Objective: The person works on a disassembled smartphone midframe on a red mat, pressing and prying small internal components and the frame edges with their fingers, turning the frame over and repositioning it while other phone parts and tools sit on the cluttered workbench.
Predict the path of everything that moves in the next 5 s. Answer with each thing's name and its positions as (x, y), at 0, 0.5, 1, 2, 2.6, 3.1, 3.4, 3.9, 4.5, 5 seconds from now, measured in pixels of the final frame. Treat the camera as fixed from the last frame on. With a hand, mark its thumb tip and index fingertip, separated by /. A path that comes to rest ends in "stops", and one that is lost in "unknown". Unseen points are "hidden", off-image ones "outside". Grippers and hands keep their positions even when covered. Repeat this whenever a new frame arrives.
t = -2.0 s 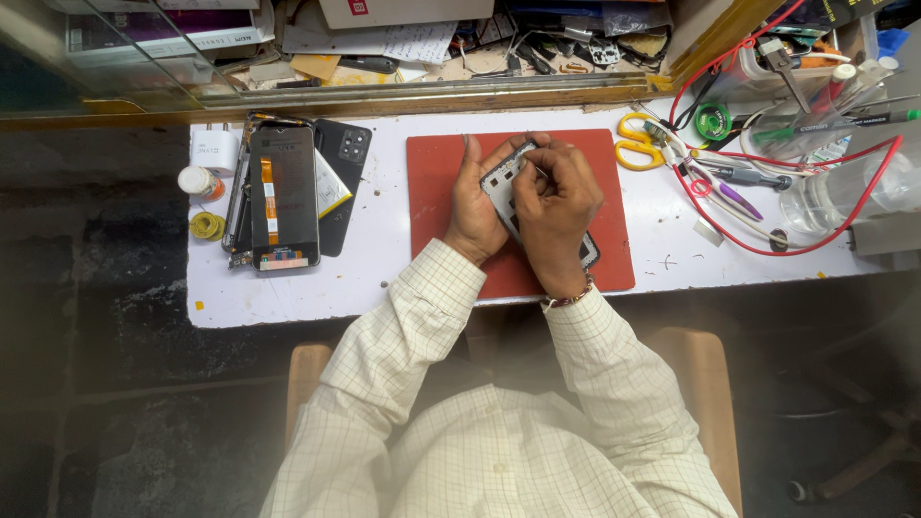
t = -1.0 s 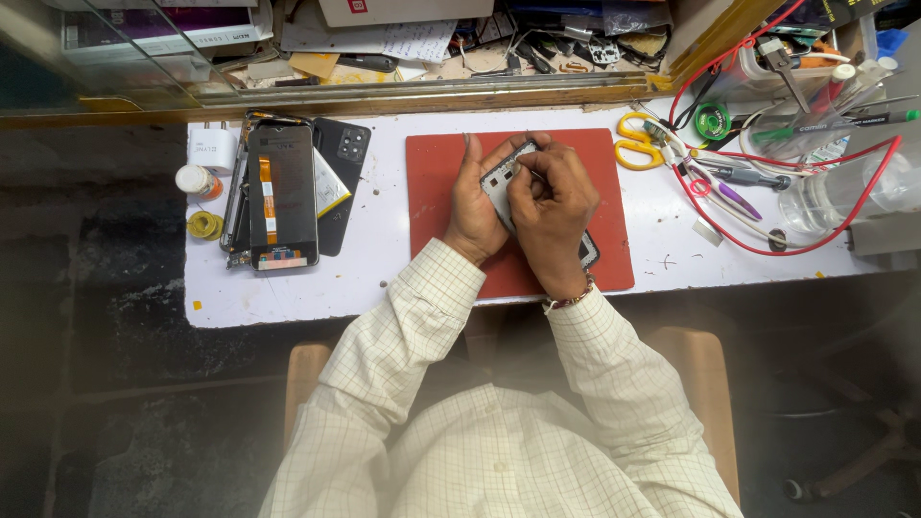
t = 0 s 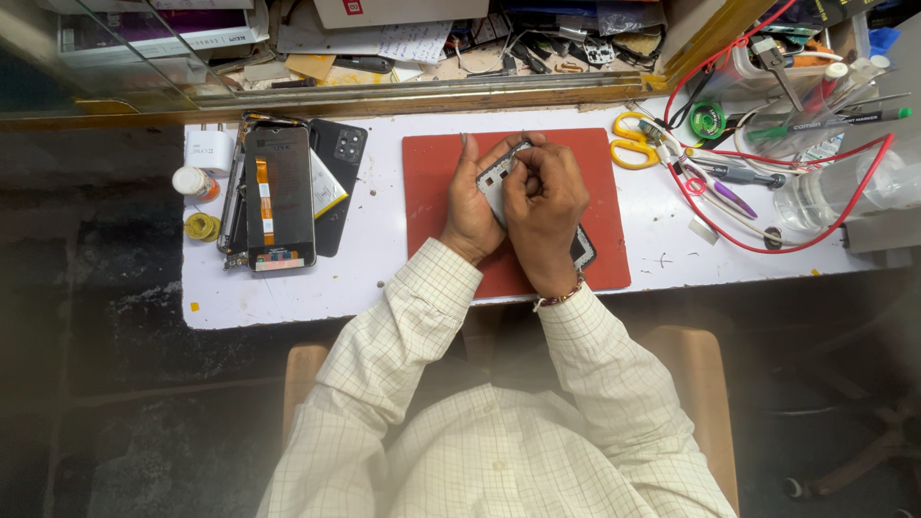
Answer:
right hand: (520, 162)/(523, 157) (522, 161)/(526, 155) (518, 166)/(520, 157) (530, 161)/(531, 151) (539, 154)/(538, 137) (545, 150)/(539, 134) (540, 156)/(530, 141) (529, 157)/(521, 148) (512, 170)/(509, 157) (538, 164)/(540, 152)

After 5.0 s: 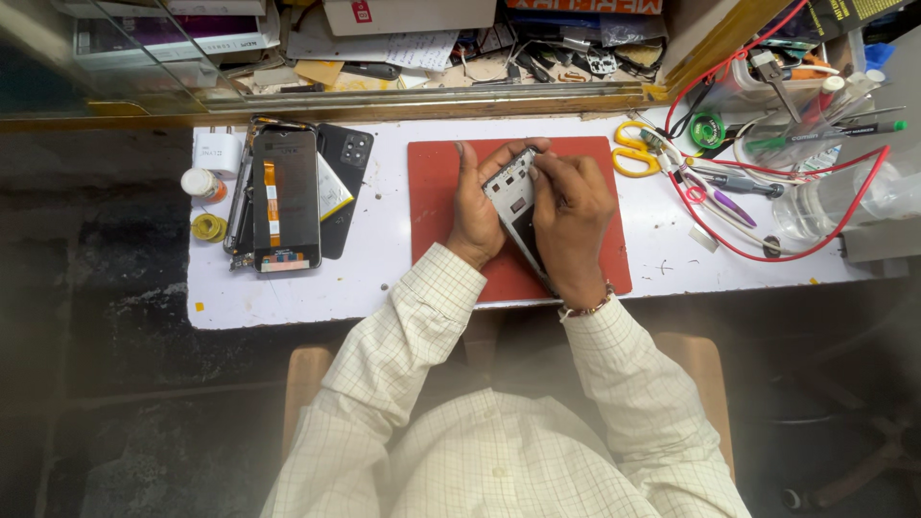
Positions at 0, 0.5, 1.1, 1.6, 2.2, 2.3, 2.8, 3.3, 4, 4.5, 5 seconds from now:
smartphone midframe: (540, 219) (540, 217) (543, 209) (528, 243) stops
left hand: (454, 137)/(540, 138) (455, 140)/(540, 141) (492, 176)/(508, 148) (480, 236)/(487, 206) (479, 240)/(490, 212) (478, 244)/(491, 212) (477, 236)/(492, 212) (479, 238)/(493, 212) stops
right hand: (541, 170)/(543, 158) (511, 192)/(506, 180) (582, 220)/(580, 219) (488, 230)/(490, 221) (480, 228)/(482, 221) (478, 229)/(478, 220) (480, 222)/(482, 214) (481, 225)/(481, 213) (575, 206)/(577, 200) (541, 225)/(543, 223) (527, 221)/(529, 218)

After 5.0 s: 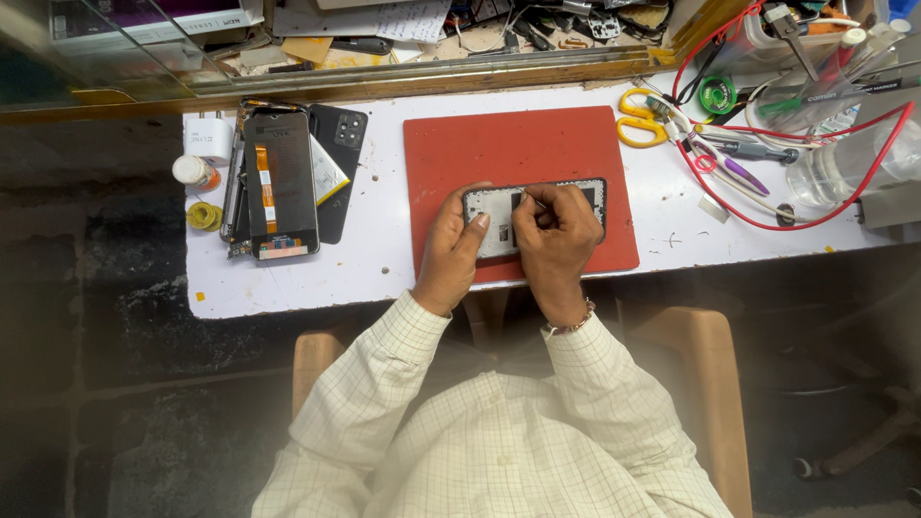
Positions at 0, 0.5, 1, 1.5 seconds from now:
right hand: (529, 195)/(530, 191) (545, 195)/(546, 190) (603, 184)/(608, 183) (646, 185)/(644, 188)

